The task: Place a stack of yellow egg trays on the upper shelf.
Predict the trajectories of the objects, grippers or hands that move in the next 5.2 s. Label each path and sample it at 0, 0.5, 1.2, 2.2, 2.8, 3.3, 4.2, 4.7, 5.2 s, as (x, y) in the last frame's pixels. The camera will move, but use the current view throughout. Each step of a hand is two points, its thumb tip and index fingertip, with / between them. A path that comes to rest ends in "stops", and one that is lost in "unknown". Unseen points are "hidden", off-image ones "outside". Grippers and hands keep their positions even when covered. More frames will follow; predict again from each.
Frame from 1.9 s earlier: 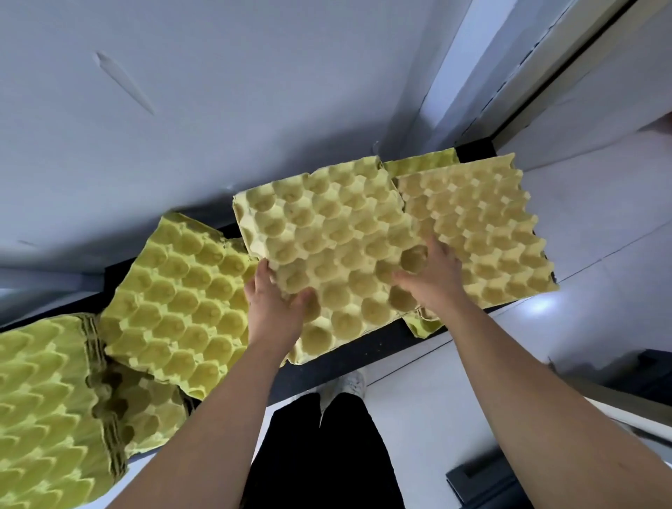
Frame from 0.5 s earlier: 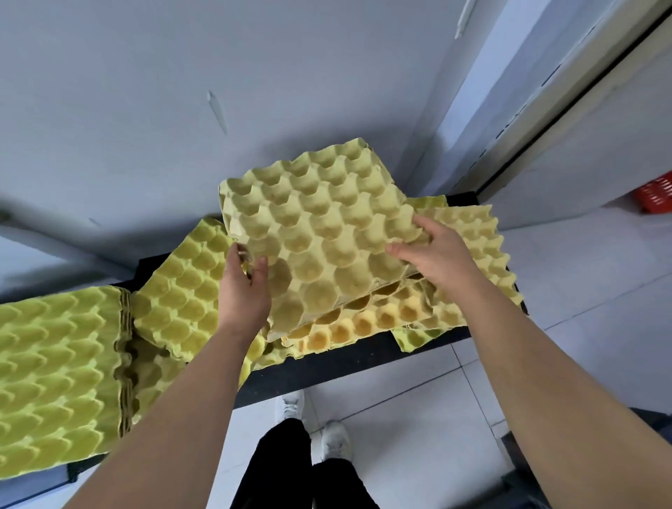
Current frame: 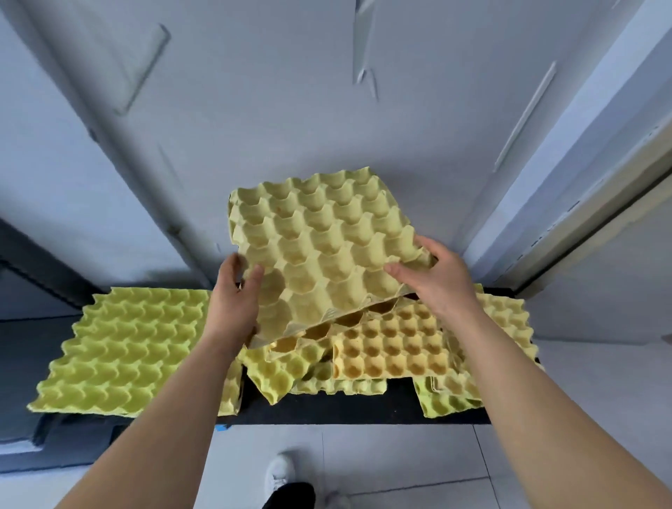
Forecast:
pale yellow egg tray stack: (323, 255) (119, 209) hidden hidden hidden hidden hidden hidden hidden
left hand: (256, 263)/(239, 250) outside unknown
right hand: (383, 265)/(406, 237) (166, 209)/(226, 152) unknown

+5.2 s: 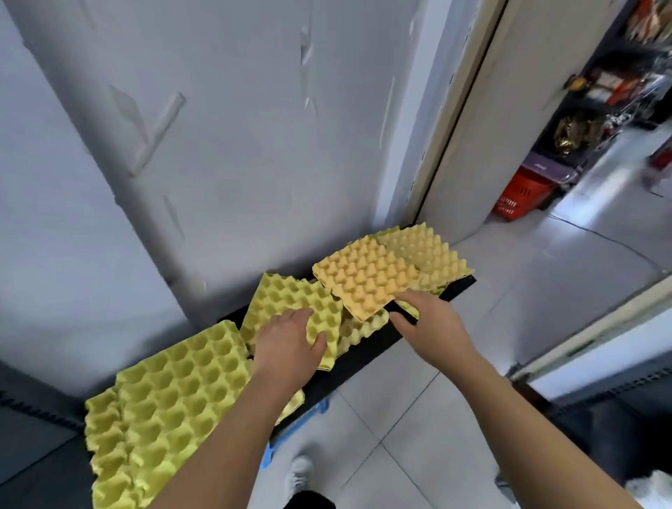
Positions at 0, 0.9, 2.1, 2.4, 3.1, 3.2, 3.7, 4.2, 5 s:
orange-yellow egg tray stack: (365, 275) (369, 268) (352, 221) (333, 188) (2, 172) outside hidden hidden hidden
left hand: (323, 327)/(311, 306) (362, 293)/(340, 290) (345, 257)/(311, 242) (320, 235)/(274, 218) outside unknown
right hand: (392, 311)/(394, 292) (402, 269)/(406, 258) (394, 232)/(400, 221) (382, 199)/(391, 182) (226, 170)/(233, 112) (101, 156)/(135, 78) unknown

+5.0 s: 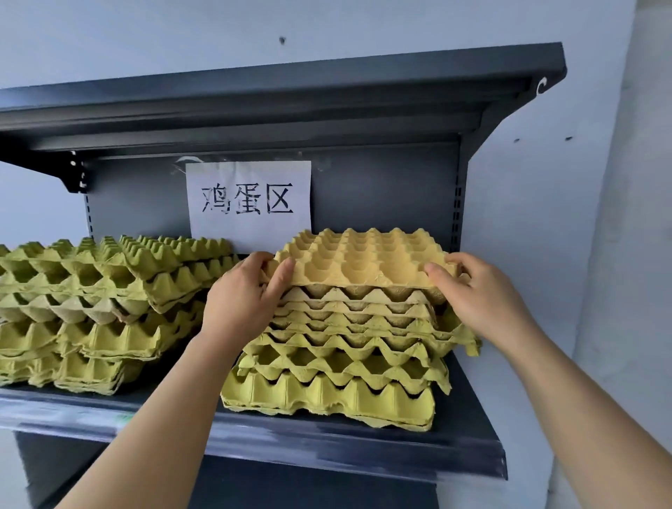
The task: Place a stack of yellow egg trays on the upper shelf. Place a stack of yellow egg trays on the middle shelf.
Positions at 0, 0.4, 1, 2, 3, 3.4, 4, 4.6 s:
orange-yellow egg tray stack: (359, 260) (357, 267) (358, 287) hidden hidden hidden hidden hidden
left hand: (289, 259)/(273, 259) (284, 269)/(272, 261) (529, 477)/(506, 441) outside outside outside outside outside
right hand: (427, 261)/(442, 253) (434, 274)/(453, 259) (649, 496)/(653, 457) outside outside outside outside outside

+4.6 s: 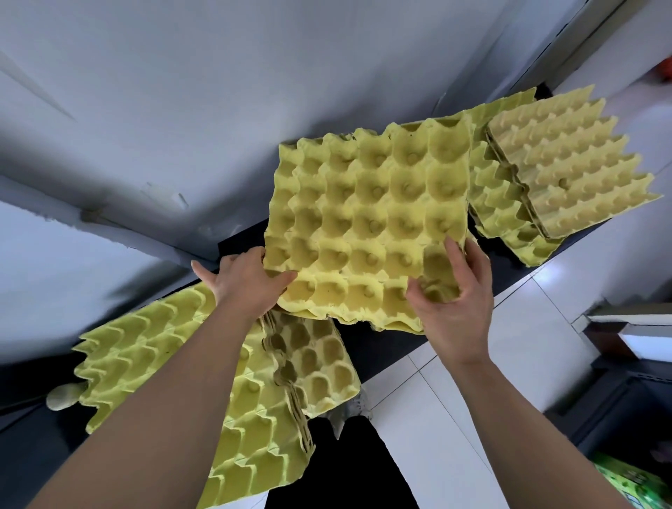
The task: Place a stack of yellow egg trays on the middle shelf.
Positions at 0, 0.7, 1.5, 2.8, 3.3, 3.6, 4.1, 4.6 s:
bright yellow egg tray stack: (368, 224) (384, 241) (396, 242) hidden hidden hidden hidden hidden
left hand: (294, 266)/(265, 258) (286, 273)/(268, 247) (292, 303)/(240, 280) unknown
right hand: (410, 280)/(443, 238) (428, 274)/(462, 247) (479, 275)/(499, 228) unknown

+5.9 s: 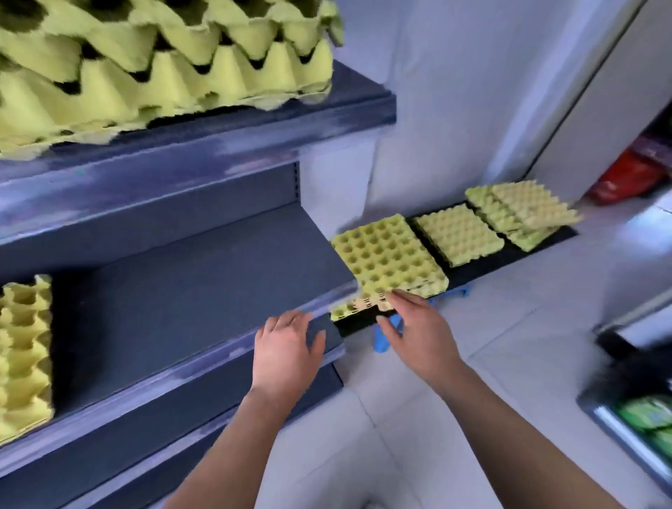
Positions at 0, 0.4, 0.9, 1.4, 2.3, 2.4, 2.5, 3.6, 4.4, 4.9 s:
beige-yellow egg tray stack: (533, 204) (533, 204) (533, 204) (533, 204) (536, 197) (532, 201) (529, 203) (536, 144) (499, 194) (382, 249)
left hand: (318, 334)/(308, 318) (436, 270)/(422, 258) (509, 196)/(497, 193) (560, 187)/(547, 185) (541, 212)/(517, 209) (539, 216)/(515, 215) (536, 218)/(514, 219) (555, 165)/(523, 162) (540, 232)/(513, 242) (426, 313)/(393, 330)
right hand: (383, 321)/(388, 299) (492, 273)/(495, 261) (557, 204)/(563, 197) (603, 190)/(605, 185) (570, 206)/(571, 200) (565, 211)/(566, 203) (562, 215)/(563, 204) (564, 158)/(559, 133) (515, 195)/(482, 161) (406, 237)/(370, 204)

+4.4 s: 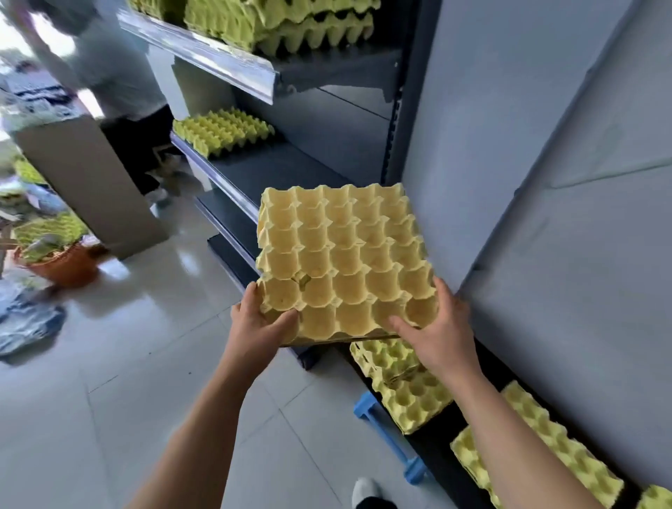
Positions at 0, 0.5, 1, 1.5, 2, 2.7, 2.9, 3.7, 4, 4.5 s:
beige-yellow egg tray stack: (341, 262) (238, 176) (165, 132) (165, 99) (188, 92) (198, 102) (193, 97) (194, 99) hidden hidden
left hand: (298, 313)/(280, 283) (205, 222)/(188, 200) (135, 161)/(128, 146) (139, 118)/(138, 115) (163, 111)/(171, 109) (183, 121)/(191, 115) (182, 118)/(188, 108) (207, 196)/(218, 192) (238, 251)/(253, 249) (398, 371)/(421, 367)
right hand: (388, 316)/(435, 271) (280, 210)/(310, 185) (200, 164)/(233, 147) (185, 124)/(216, 115) (202, 119)/(230, 115) (198, 127)/(228, 127) (196, 124)/(222, 123) (207, 217)/(219, 215) (227, 298)/(240, 300) (399, 471)/(429, 494)

